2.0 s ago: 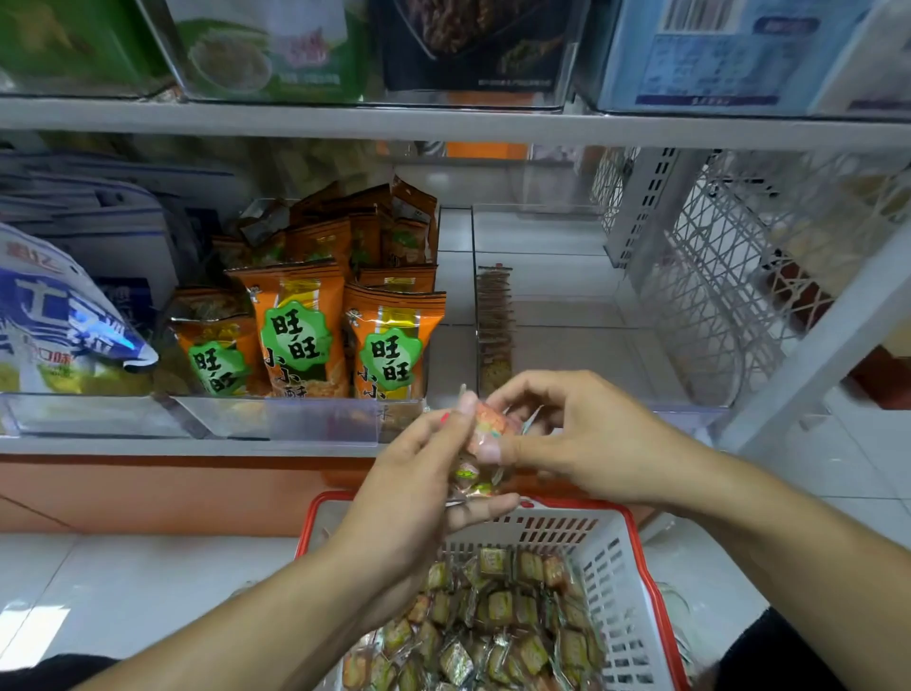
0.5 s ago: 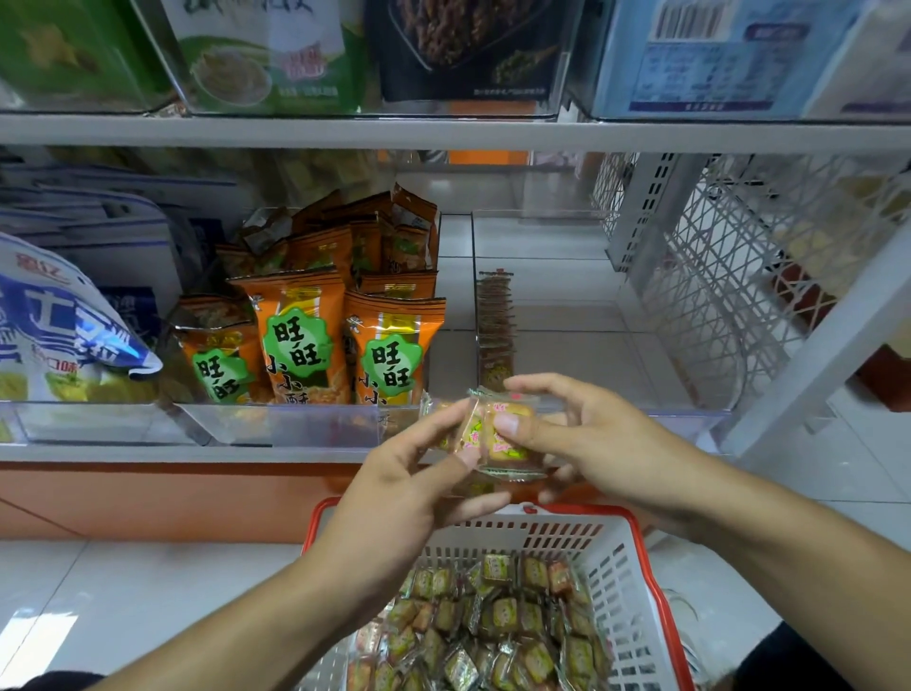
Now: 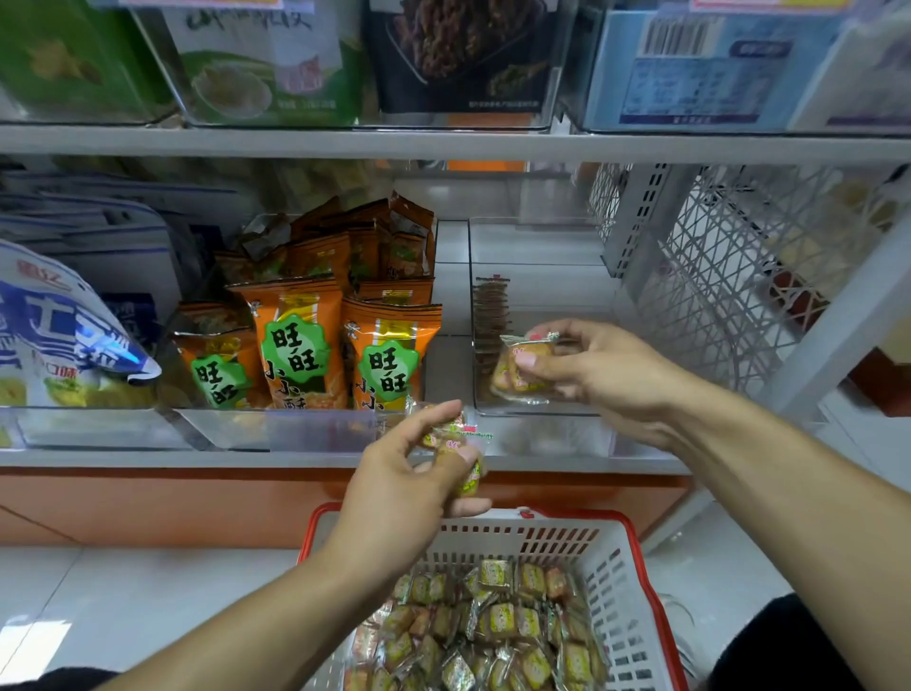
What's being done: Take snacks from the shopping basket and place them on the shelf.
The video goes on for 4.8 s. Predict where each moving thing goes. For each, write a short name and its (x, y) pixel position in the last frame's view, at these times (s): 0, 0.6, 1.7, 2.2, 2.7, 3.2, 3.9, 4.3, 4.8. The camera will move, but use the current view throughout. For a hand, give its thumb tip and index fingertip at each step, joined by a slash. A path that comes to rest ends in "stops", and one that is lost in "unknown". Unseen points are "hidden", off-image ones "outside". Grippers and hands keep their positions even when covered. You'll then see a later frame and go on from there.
small wrapped yellow snack packets, bunch 1: (521, 369) (501, 389) hidden hidden hidden hidden hidden hidden hidden
small wrapped yellow snack packets, bunch 2: (455, 453) (470, 446) (480, 411) (475, 404) (505, 395) (496, 417) (499, 429) stops
left hand: (475, 443)/(463, 394) (482, 431)/(474, 381) (437, 412)/(442, 375) (442, 409)/(463, 385) (502, 440)/(467, 367) (510, 450)/(472, 369) outside/(455, 643) outside/(484, 642) outside/(478, 664)
right hand: (517, 362)/(522, 340) (496, 403)/(498, 376) (496, 432)/(493, 401) (484, 412)/(461, 411) (514, 408)/(511, 392) (496, 402)/(520, 392) outside/(541, 651) outside/(518, 636) (556, 689)/(544, 686)

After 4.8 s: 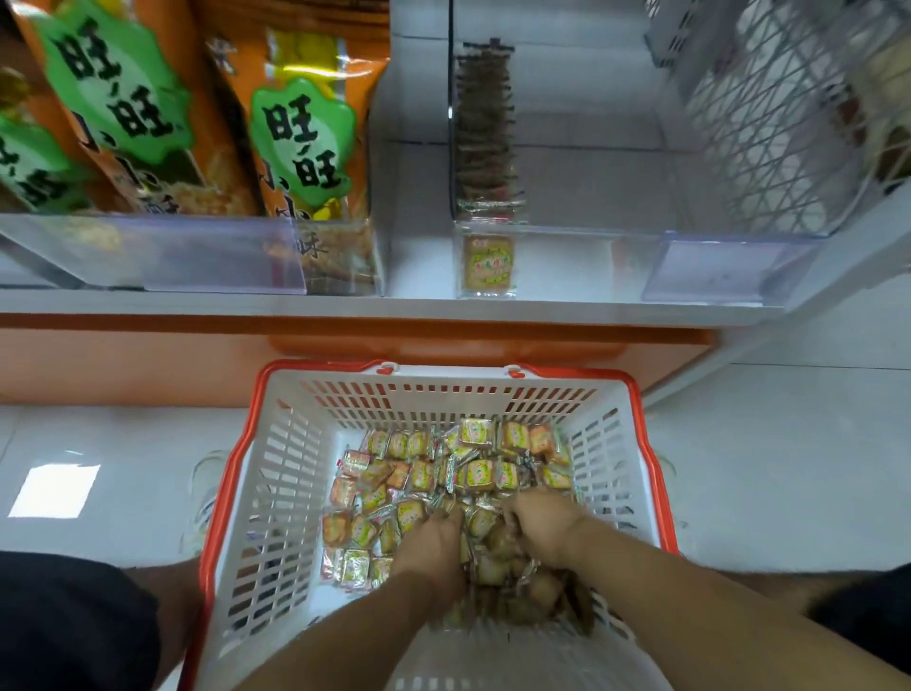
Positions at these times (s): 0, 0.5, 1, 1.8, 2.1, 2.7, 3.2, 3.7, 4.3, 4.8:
small wrapped yellow snack packets, bunch 3: (507, 521) (509, 396) (536, 111) (580, 86) (550, 160) (520, 171) (544, 124) (500, 218) (538, 159) (499, 204)
small wrapped yellow snack packets, bunch 4: hidden (422, 430) (428, 377) (339, 250) (363, 256) (409, 304) (419, 324) (450, 322) (446, 353) (454, 359)
left hand: (452, 571)/(456, 511) (459, 429)/(497, 405) (540, 218)/(540, 298) (431, 247)/(429, 187) (433, 259)/(460, 124) (419, 120)/(478, 150) (448, 189)/(449, 214) (508, 238)/(456, 161) (474, 238)/(440, 201) (495, 262)/(456, 208)
right hand: (533, 535)/(521, 533) (532, 402)/(491, 353) (527, 156)/(511, 140) (619, 76)/(513, 130) (566, 157)/(490, 182) (547, 175)/(521, 154) (563, 173)/(550, 80) (516, 237)/(502, 216) (550, 185)/(551, 155) (513, 216)/(501, 184)

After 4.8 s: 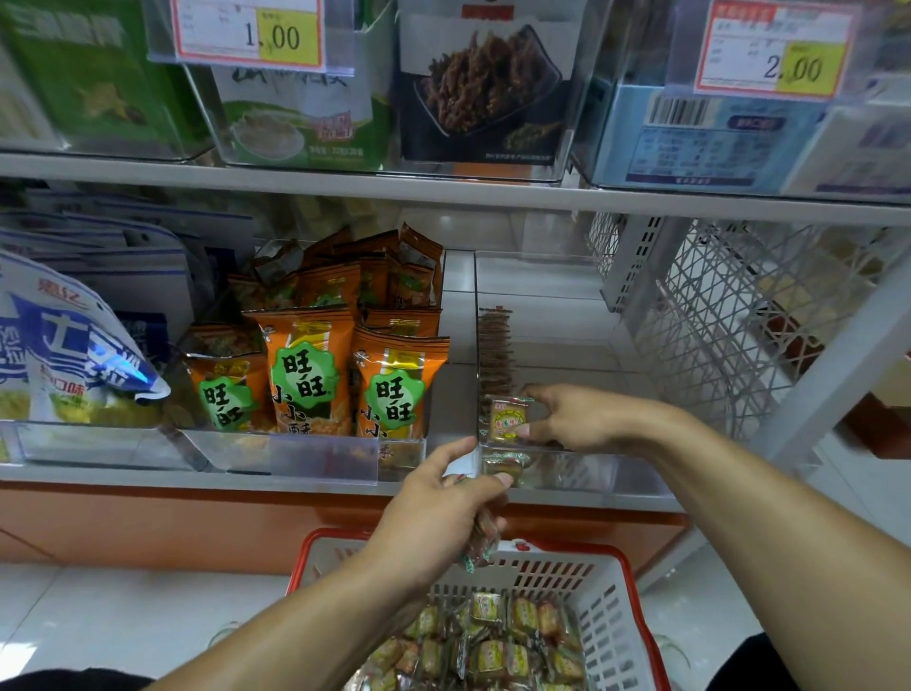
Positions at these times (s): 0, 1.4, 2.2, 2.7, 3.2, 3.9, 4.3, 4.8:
small wrapped yellow snack packets, bunch 4: (480, 539) (468, 514) (497, 449) (498, 471) (557, 371) (525, 335) stops
left hand: (507, 472)/(480, 430) (447, 437)/(481, 468) (462, 446)/(496, 437) (476, 451)/(498, 441) (534, 455)/(526, 400) (537, 481)/(526, 389) (524, 488)/(527, 413) outside/(423, 648)
right hand: (516, 431)/(507, 405) (485, 397)/(515, 393) (526, 438)/(518, 432) (519, 491)/(510, 433) (545, 387)/(563, 355) (516, 337)/(542, 324) (531, 327)/(541, 315) (495, 633)/(481, 619)

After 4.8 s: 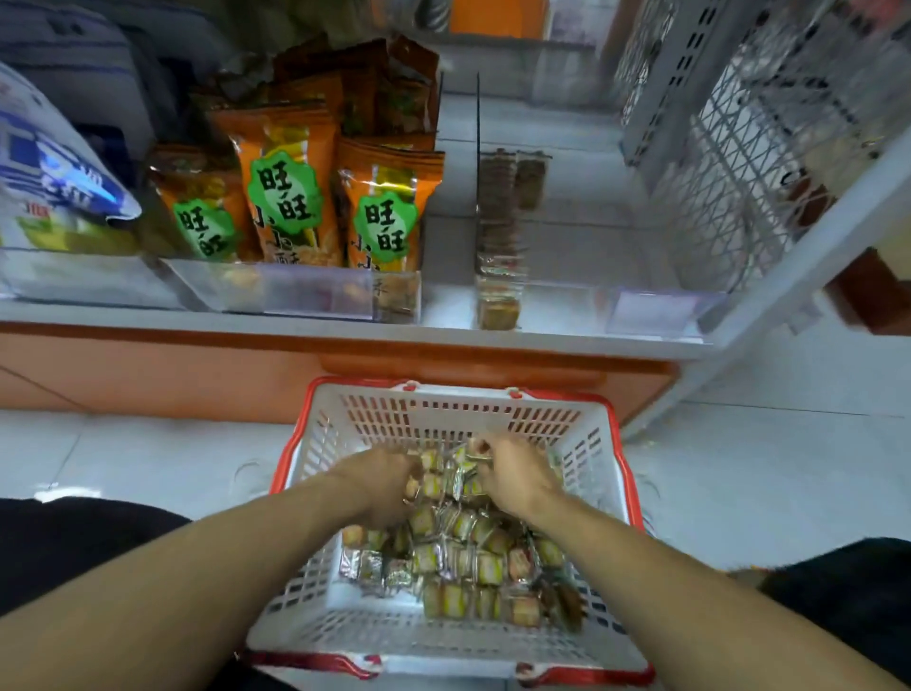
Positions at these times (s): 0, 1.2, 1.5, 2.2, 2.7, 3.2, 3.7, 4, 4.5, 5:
small wrapped yellow snack packets, bunch 5: hidden (495, 553) (486, 473) (522, 325) (524, 271) (510, 280) (522, 280) (517, 289) (527, 284) (498, 289)
small wrapped orange and yellow snack packets: hidden hidden (458, 487) (453, 386) (482, 357) (437, 311) (429, 306) (432, 315) (467, 348) (450, 329)
left hand: (423, 502)/(421, 471) (486, 573)/(476, 559) (466, 510)/(474, 490) (483, 368)/(472, 371) (523, 352)/(560, 332) (514, 333)/(497, 291) (501, 322)/(480, 297) (498, 341)/(474, 311) (508, 314)/(529, 317) (494, 279)/(516, 274)
right hand: (486, 462)/(474, 451) (497, 579)/(487, 548) (477, 503)/(471, 471) (489, 344)/(494, 305) (493, 297)/(506, 240) (515, 288)/(489, 255) (545, 278)/(500, 264) (524, 301)/(501, 290) (532, 326)/(524, 238) (479, 352)/(484, 252)

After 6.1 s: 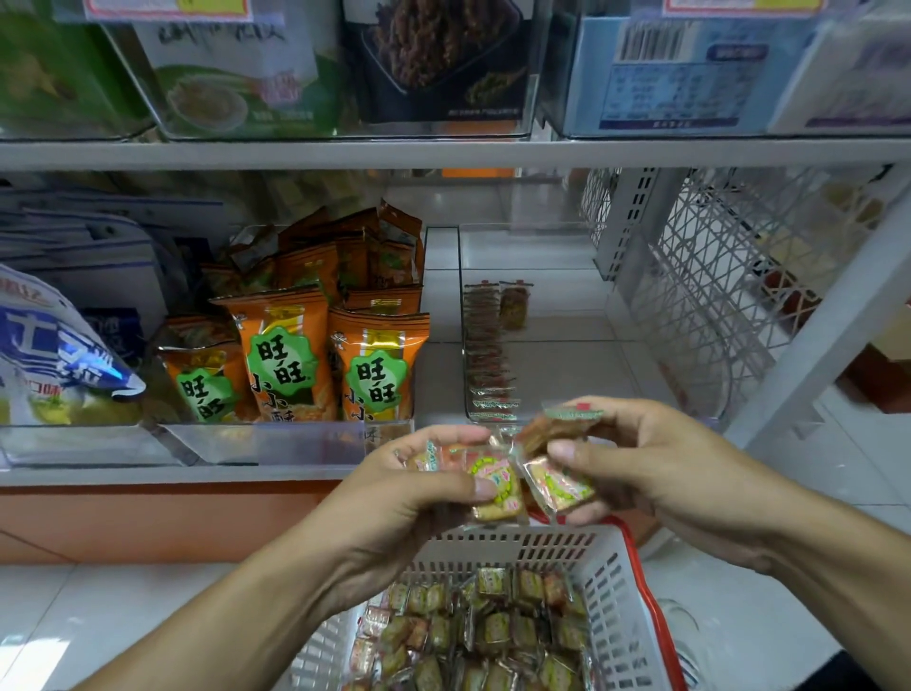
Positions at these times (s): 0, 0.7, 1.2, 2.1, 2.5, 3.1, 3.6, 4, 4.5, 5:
small wrapped yellow snack packets, bunch 5: (557, 463) (518, 489) (532, 463) (531, 445) (529, 460) (517, 313) (515, 318) (512, 329) stops
small wrapped orange and yellow snack packets: (475, 477) (439, 454) (465, 513) (464, 506) (471, 504) (505, 447) (505, 452) (488, 439) (478, 458) (484, 441)
left hand: (494, 508)/(500, 450) (471, 444)/(458, 436) (493, 468)/(512, 480) (500, 465)/(504, 465) (506, 445)/(517, 448) (531, 418)/(478, 368) (530, 420)/(482, 365) (491, 395)/(467, 375) (449, 393)/(482, 403) (487, 433)/(507, 424)
right hand: (551, 454)/(526, 437) (506, 476)/(469, 492) (516, 458)/(530, 449) (536, 479)/(545, 417) (530, 497)/(503, 428) (521, 327)/(526, 300) (516, 312)/(535, 291) (514, 293)/(509, 264) (482, 482)/(474, 410) (526, 472)/(487, 426)

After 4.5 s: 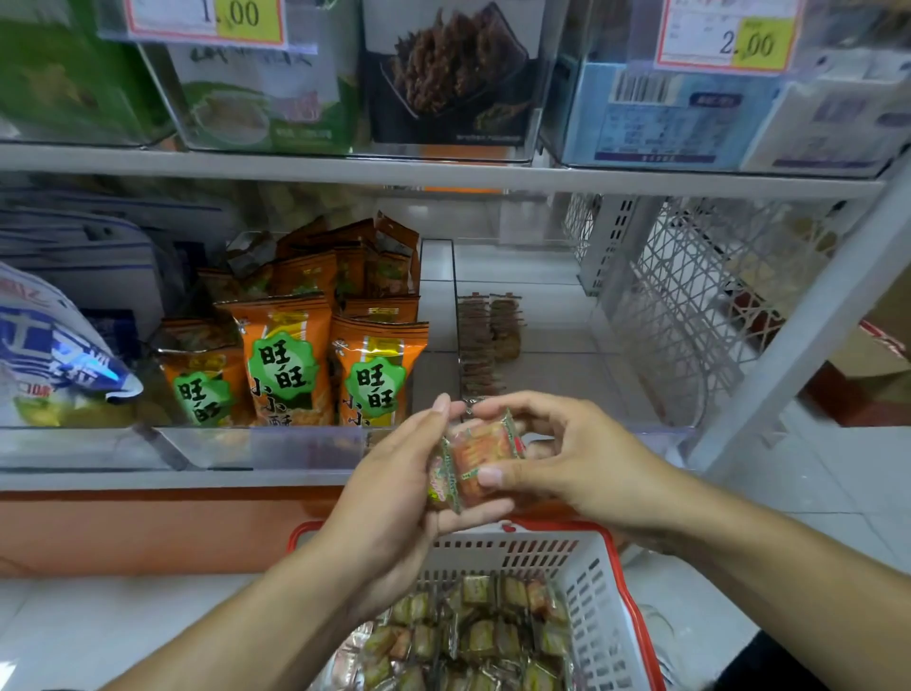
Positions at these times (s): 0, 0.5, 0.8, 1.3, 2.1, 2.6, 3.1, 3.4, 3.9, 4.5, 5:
small wrapped orange and yellow snack packets: (477, 462) (484, 444) (484, 436) (483, 440) (494, 444) (484, 499) (507, 497) (501, 486) (534, 361) (512, 354) (502, 365)
left hand: (451, 398)/(479, 410) (489, 436)/(505, 429) (488, 454)/(491, 429) (466, 447)/(484, 422) (468, 439)/(484, 419) (450, 438)/(486, 426) (522, 459)/(510, 467) (490, 441)/(519, 458) (500, 431)/(444, 365) (501, 448)/(454, 374) (480, 582)/(467, 559)
right hand: (482, 483)/(473, 416) (522, 474)/(488, 429) (509, 444)/(511, 395) (519, 451)/(510, 433) (499, 455)/(479, 435) (477, 552)/(480, 474) (498, 539)/(489, 466) (481, 537)/(466, 446) (528, 387)/(528, 357) (505, 366)/(525, 323) (509, 400)/(495, 405)

